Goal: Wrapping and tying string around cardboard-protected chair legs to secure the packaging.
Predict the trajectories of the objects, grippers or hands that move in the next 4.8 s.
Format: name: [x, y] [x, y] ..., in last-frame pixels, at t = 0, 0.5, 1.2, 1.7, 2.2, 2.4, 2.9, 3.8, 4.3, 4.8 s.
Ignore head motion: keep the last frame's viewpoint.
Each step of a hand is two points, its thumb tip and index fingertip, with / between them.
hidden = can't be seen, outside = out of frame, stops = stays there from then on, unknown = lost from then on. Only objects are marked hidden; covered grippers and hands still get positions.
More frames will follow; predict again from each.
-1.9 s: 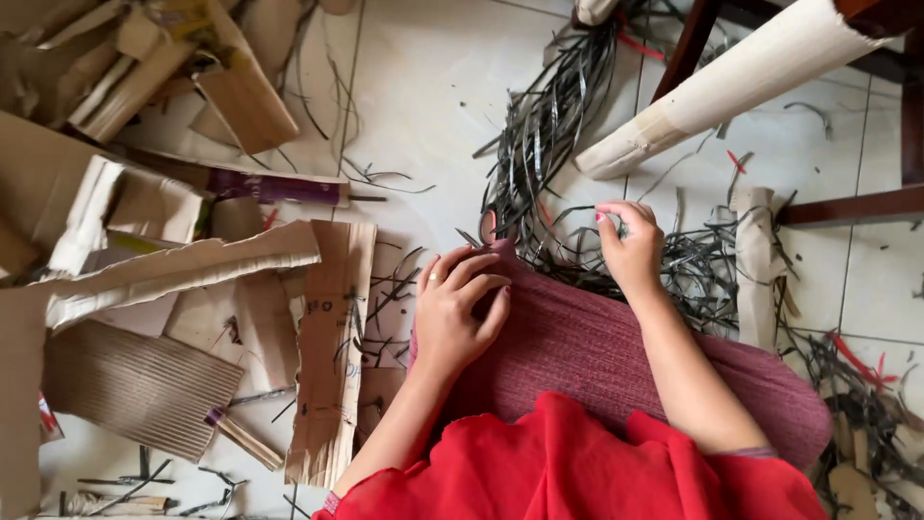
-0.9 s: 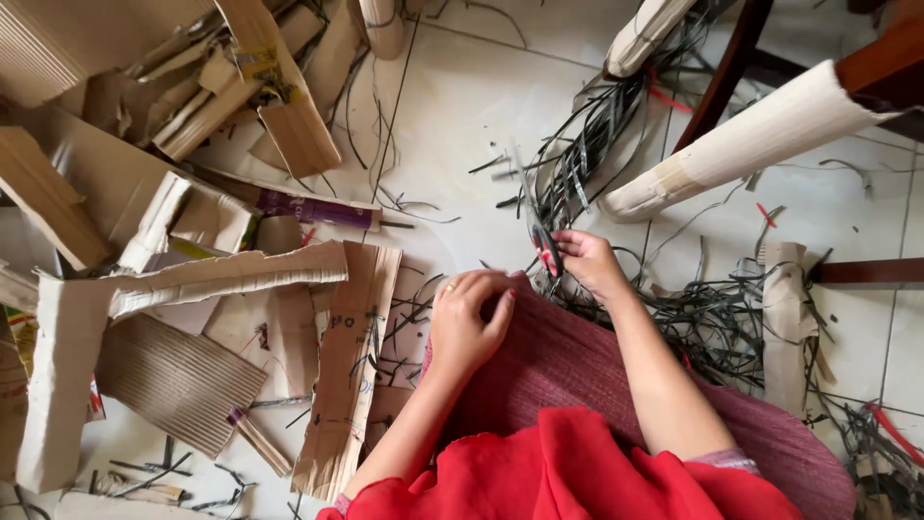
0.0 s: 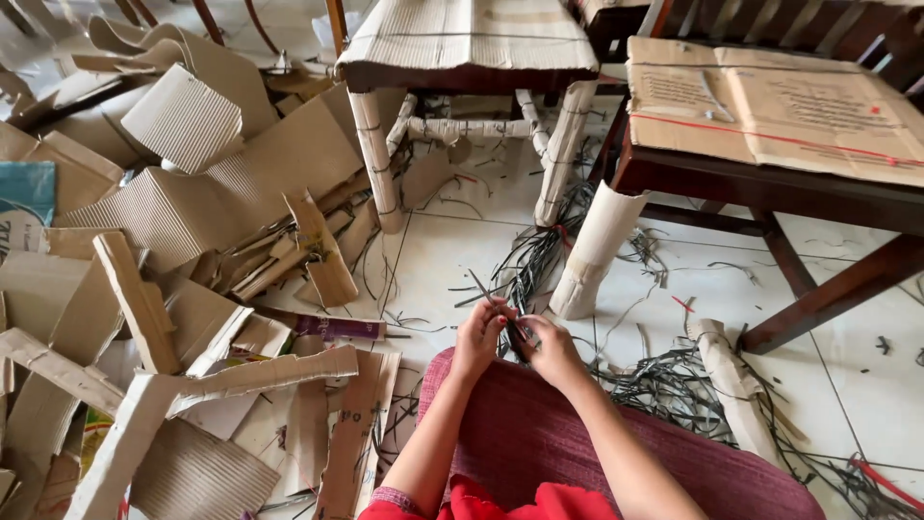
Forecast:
scissors with black and red handles: [502, 315] [567, 334] [758, 158] [707, 127] stops
single black plastic string strip: hidden hidden hidden hidden [565, 331] [558, 330] [548, 350] [646, 258] [607, 251] [627, 237]
left hand: [505, 317]/[509, 303] [562, 335]/[574, 307] [654, 312]/[676, 286] [629, 293]/[648, 281] [553, 382]/[543, 386] [554, 375]/[547, 380] [551, 374]/[535, 376] [565, 279]/[570, 293] [539, 281]/[548, 285] [613, 245]/[623, 239]
right hand: [518, 345]/[513, 325] [572, 353]/[585, 344] [769, 186]/[787, 161] [759, 168]/[764, 154] [588, 341]/[584, 335] [583, 334]/[580, 329] [557, 346]/[558, 349] [714, 243]/[711, 235] [662, 245]/[661, 250] [629, 232]/[631, 235]

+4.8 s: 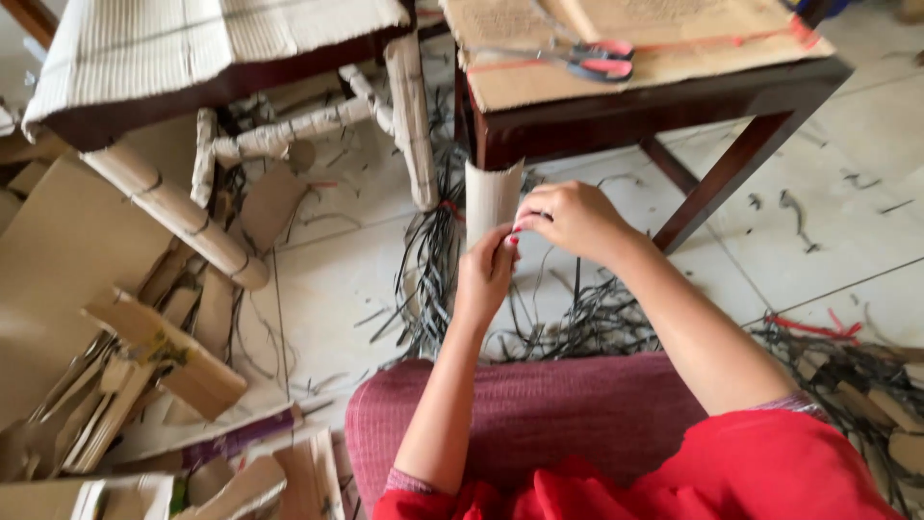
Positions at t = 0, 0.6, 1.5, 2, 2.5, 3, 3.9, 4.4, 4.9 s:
scissors with black and red handles: [556, 58] [556, 57] [550, 316] [546, 302] [548, 306] [557, 301] [516, 234] [532, 226] [614, 132]
single black plastic string strip: [520, 224] [509, 239] [487, 255] [490, 278] [498, 279] [500, 273] [507, 270] [516, 272] [547, 206]
left hand: [509, 239]/[517, 226] [496, 251]/[502, 234] [490, 270]/[479, 236] [501, 285]/[502, 241] [505, 285]/[506, 281] [501, 274]/[505, 275] [513, 276]/[515, 246] [519, 278]/[529, 259] [509, 278]/[516, 292]
right hand: [521, 219]/[523, 221] [596, 76]/[590, 64] [570, 333]/[564, 342] [596, 316]/[577, 340] [595, 318]/[573, 353] [593, 322]/[586, 348] [511, 268]/[511, 254] [518, 271]/[524, 254] [607, 138]/[620, 132]

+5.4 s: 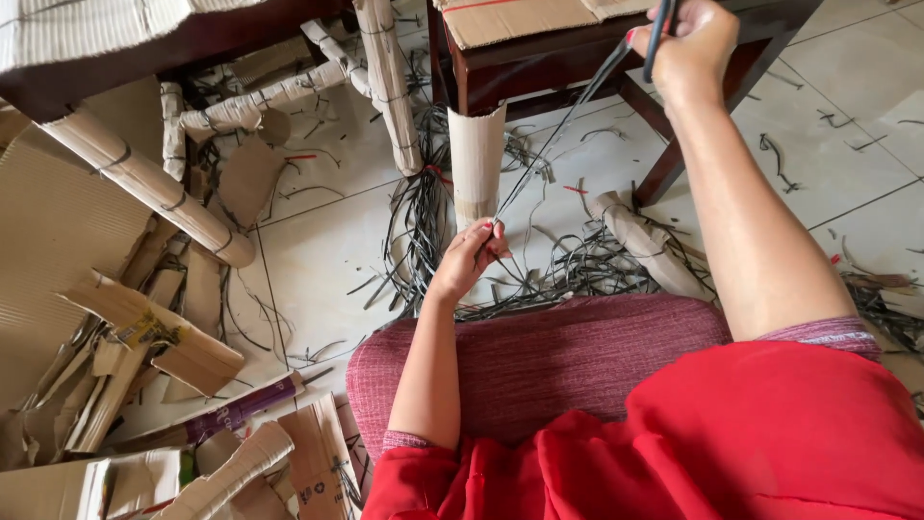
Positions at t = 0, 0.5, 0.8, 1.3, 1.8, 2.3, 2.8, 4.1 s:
scissors with black and red handles: [661, 22] [691, 103] [672, 129] [559, 259] [490, 281] [478, 279] [470, 266] [480, 257]
single black plastic string strip: [549, 142] [557, 177] [559, 191] [456, 216] [445, 208] [422, 206] [421, 206] [433, 207]
left hand: [489, 226]/[501, 236] [469, 227]/[489, 211] [490, 235]/[497, 219] [447, 207]/[432, 191] [440, 209]/[424, 195] [435, 211]/[415, 198] [439, 212]/[416, 199] [447, 214]/[428, 201]
right hand: [631, 33]/[651, 16] [650, 129]/[664, 119] [631, 156]/[645, 152] [572, 282]/[556, 313] [526, 292]/[483, 335] [512, 286]/[470, 329] [496, 268]/[461, 313] [510, 259]/[470, 302]

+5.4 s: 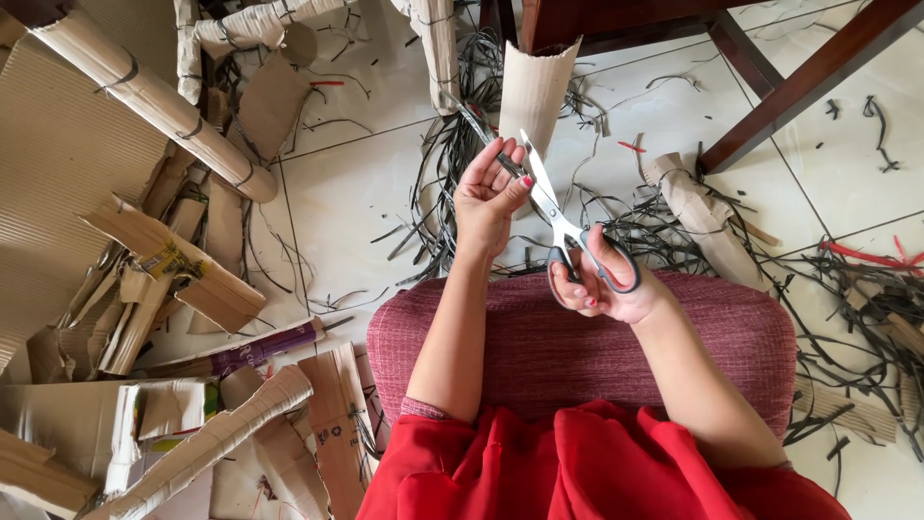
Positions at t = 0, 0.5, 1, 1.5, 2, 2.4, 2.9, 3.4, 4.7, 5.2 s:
scissors with black and red handles: [560, 225] [578, 171] [602, 136] [583, 60] [538, 182] [562, 184] [527, 256] [512, 231] [411, 200] [395, 189]
single black plastic string strip: [502, 156] [509, 161] [535, 172] [542, 161] [479, 163] [457, 162] [446, 160] [448, 160] [332, 168] [339, 167]
small corrugated cardboard scrap: hidden hidden hidden hidden [513, 230] [516, 235] [468, 221] stops
left hand: [530, 181]/[498, 141] [524, 177]/[494, 139] [552, 191]/[543, 158] [560, 196]/[558, 175] [489, 163]/[476, 149] [447, 156]/[436, 149] [438, 159]/[426, 152] [443, 159]/[431, 153] [348, 158]/[346, 155] [359, 154]/[360, 155]
right hand: [597, 222]/[559, 276] [552, 219]/[565, 195] [563, 183]/[574, 174] [537, 119]/[552, 110] [524, 207]/[540, 201] [554, 206]/[560, 206] [575, 244]/[525, 309] [547, 226]/[513, 274] [417, 235]/[435, 230] [411, 195]/[418, 241]

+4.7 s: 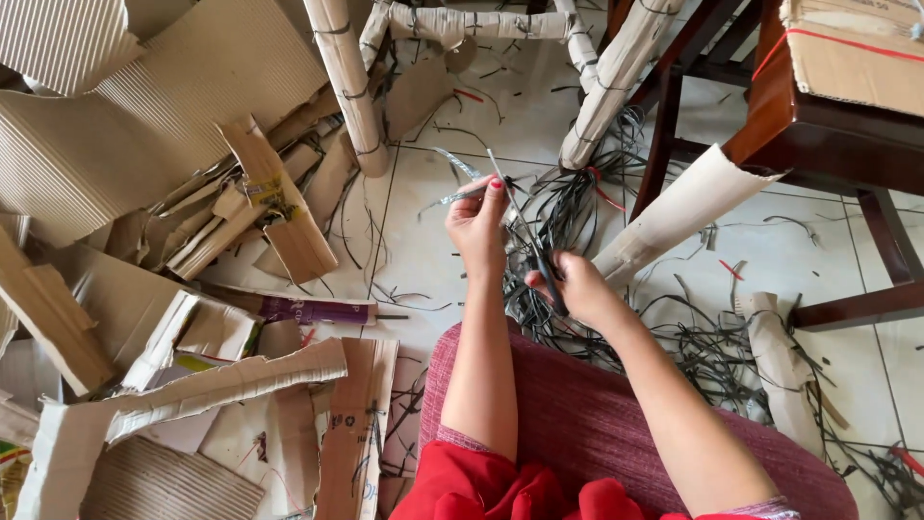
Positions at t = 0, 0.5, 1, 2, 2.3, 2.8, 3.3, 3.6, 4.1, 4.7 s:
scissors with black and red handles: [531, 243] [533, 230] [529, 239] [524, 256] [510, 290] [502, 284] [502, 284] [502, 284] [502, 284] [422, 263]
single black plastic string strip: [476, 185] [481, 186] [479, 182] [445, 189] [451, 186] [527, 199] [652, 298] [682, 348] [565, 247] [568, 231]
bundle of black strings with red tie: [560, 214] [560, 214] [560, 214] [560, 214] [560, 214] [560, 214] [560, 214] [560, 214] [560, 214] [538, 220]
tangle of black string scraps: [693, 354] [693, 354] [693, 354] [693, 354] [693, 354] [693, 354] [693, 354] [693, 354] [693, 354] [622, 346]
small corrugated cardboard scrap: [543, 273] [543, 273] [543, 273] [543, 273] [543, 273] [543, 273] [543, 273] [543, 273] [543, 273] [455, 261]
left hand: [497, 183]/[494, 179] [506, 182]/[504, 183] [497, 182]/[501, 183] [469, 180]/[470, 179] [481, 176]/[481, 174] [571, 192]/[564, 202] [681, 315]/[660, 320] [682, 345]/[666, 348] [589, 279]/[578, 279] [584, 236]/[578, 246]
right hand: [525, 278]/[542, 280] [552, 245]/[530, 287] [541, 246]/[529, 289] [510, 277]/[526, 290] [511, 303]/[523, 298] [568, 209]/[571, 192] [679, 335]/[679, 336] [702, 385]/[704, 388] [616, 316]/[627, 302] [518, 323]/[523, 313]

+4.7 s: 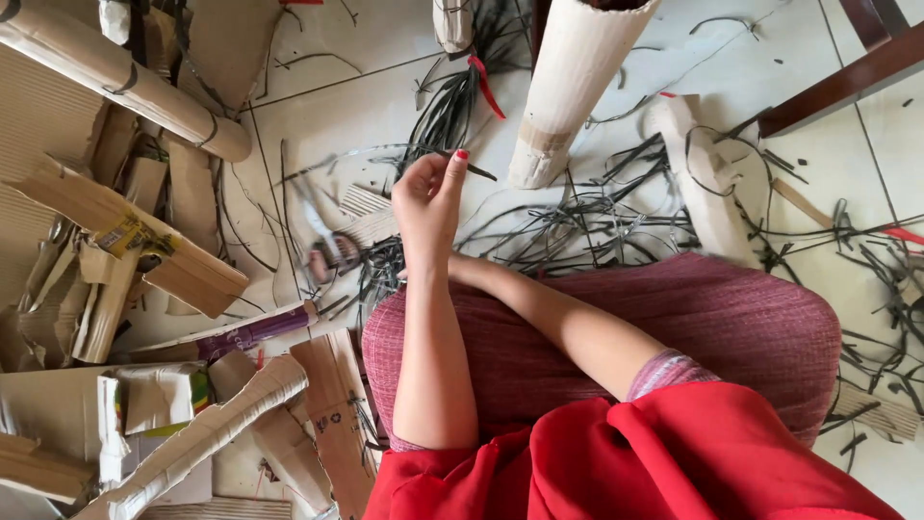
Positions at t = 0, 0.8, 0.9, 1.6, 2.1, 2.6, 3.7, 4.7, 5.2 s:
scissors with black and red handles: [325, 238] [292, 239] [292, 239] [292, 239] [292, 239] hidden hidden hidden hidden
single black plastic string strip: [440, 156] [474, 161] [482, 159] hidden hidden hidden [410, 166] [282, 199] [410, 166]
bundle of black strings with red tie: [436, 130] [449, 136] [449, 136] [449, 136] [449, 136] [426, 150] [429, 116] stops
tangle of black string scraps: [577, 231] [667, 208] [673, 205] [676, 224] [665, 247] [538, 232] [359, 240] [276, 202] [359, 200]
short rolled cardboard sleeve: [700, 176] [722, 162] [731, 167] [747, 189] [747, 189] [691, 181] [570, 186] [278, 162] [280, 216]
small corrugated cardboard scrap: [368, 214] [386, 227] [386, 227] [386, 227] [386, 227] [318, 172] hidden hidden hidden
left hand: [460, 155]/[462, 167] [504, 176]/[500, 187] [509, 179]/[505, 188] [511, 261]/[506, 241] [486, 277]/[482, 258] [302, 259]/[289, 246] [444, 188]/[438, 193] [327, 181]/[328, 176] [468, 169]/[478, 164]
right hand: [459, 254]/[462, 240] [690, 244]/[682, 211] [690, 248]/[692, 221] [570, 263]/[564, 207] [556, 274]/[547, 257] [564, 253]/[563, 205] [466, 236]/[455, 219] [350, 213]/[357, 157] [589, 208]/[601, 177]

